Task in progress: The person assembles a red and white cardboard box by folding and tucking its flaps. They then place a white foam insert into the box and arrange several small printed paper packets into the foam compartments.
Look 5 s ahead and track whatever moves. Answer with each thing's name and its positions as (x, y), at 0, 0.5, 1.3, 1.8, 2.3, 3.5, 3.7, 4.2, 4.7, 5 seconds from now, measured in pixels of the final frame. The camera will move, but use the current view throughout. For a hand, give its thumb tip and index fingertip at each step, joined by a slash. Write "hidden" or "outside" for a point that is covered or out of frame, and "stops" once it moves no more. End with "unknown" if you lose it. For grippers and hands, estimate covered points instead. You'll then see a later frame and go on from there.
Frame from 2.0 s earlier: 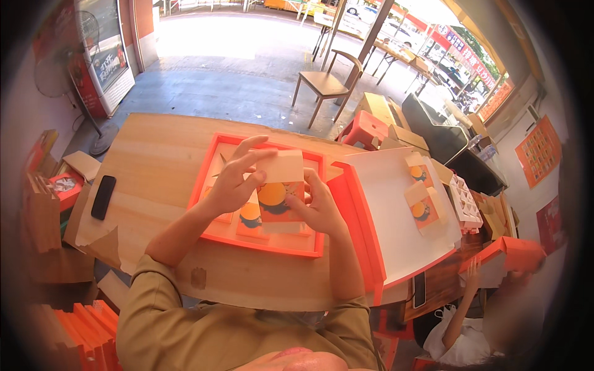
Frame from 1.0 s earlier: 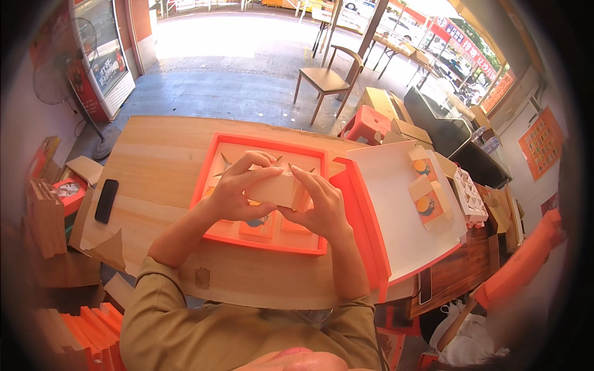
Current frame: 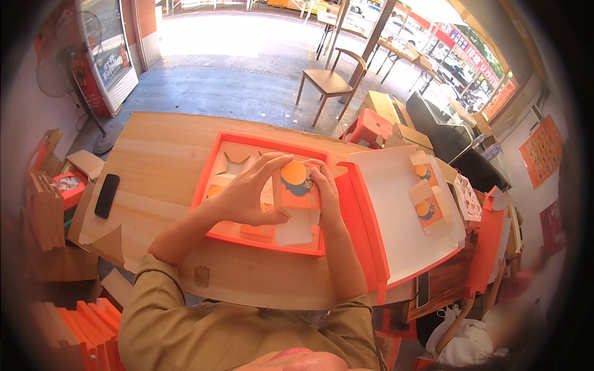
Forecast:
small orange printed carton with moon design: (298, 188) (301, 191) (310, 166) (311, 168) (313, 167) (286, 194) (286, 198) (284, 200) stops
left hand: (282, 218)/(291, 155) (280, 207)/(284, 149) (278, 177)/(280, 153) (280, 179)/(284, 169) (277, 186)/(279, 176) (272, 178)/(286, 168) (272, 185)/(286, 179) (273, 187)/(288, 177) (277, 197)/(284, 195) (278, 198)/(282, 199)
right hand: (315, 169)/(305, 163) (317, 169)/(301, 161) (312, 177)/(308, 161) (314, 173)/(300, 164) (304, 177)/(299, 164) (278, 204)/(309, 185) (279, 203)/(306, 183) (287, 199)/(289, 193) (284, 201)/(293, 194) (286, 200)/(290, 198)

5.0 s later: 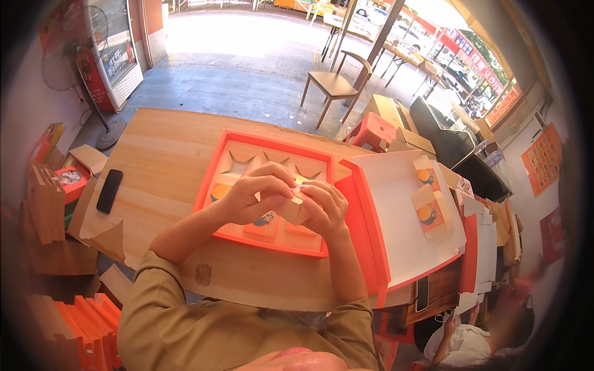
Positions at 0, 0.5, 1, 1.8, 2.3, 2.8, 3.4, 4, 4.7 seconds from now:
small orange printed carton with moon design: (291, 204) (292, 197) (296, 196) (289, 187) (267, 160) (239, 159) (240, 163) (241, 162) (236, 161)
left hand: (283, 198)/(287, 199) (285, 205)/(279, 190) (279, 189)/(281, 174) (275, 187)/(275, 144) (258, 174)/(265, 125) (232, 171)/(249, 141) (237, 173)/(252, 145) (241, 173)/(248, 145) (240, 174)/(254, 144)
right hand: (291, 201)/(296, 198) (294, 200)/(293, 206) (298, 200)/(295, 209) (296, 193)/(306, 156) (277, 198)/(295, 163) (306, 180)/(314, 167) (297, 190)/(304, 177) (296, 189)/(302, 177) (291, 187)/(297, 178)

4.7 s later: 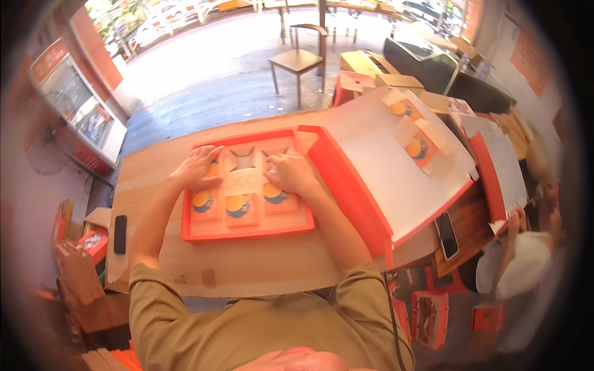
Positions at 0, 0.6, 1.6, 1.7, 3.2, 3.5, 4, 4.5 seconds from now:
small orange printed carton with moon design: (420, 147) (420, 147) (420, 147) (421, 149) (249, 179) (249, 184) (245, 187) (255, 176)
left hand: (218, 179)/(220, 148) (218, 172)/(216, 147) (418, 154)/(451, 136) (418, 156)/(451, 140) (236, 173)/(234, 151) (227, 168)/(228, 154) (234, 178)/(237, 164) (225, 194)/(231, 159)
right hand: (266, 173)/(271, 162) (262, 173)/(267, 164) (268, 162)/(271, 147) (269, 161)/(272, 147) (254, 166)/(252, 147) (253, 171)/(257, 131) (245, 181)/(247, 133) (258, 155)/(252, 146)

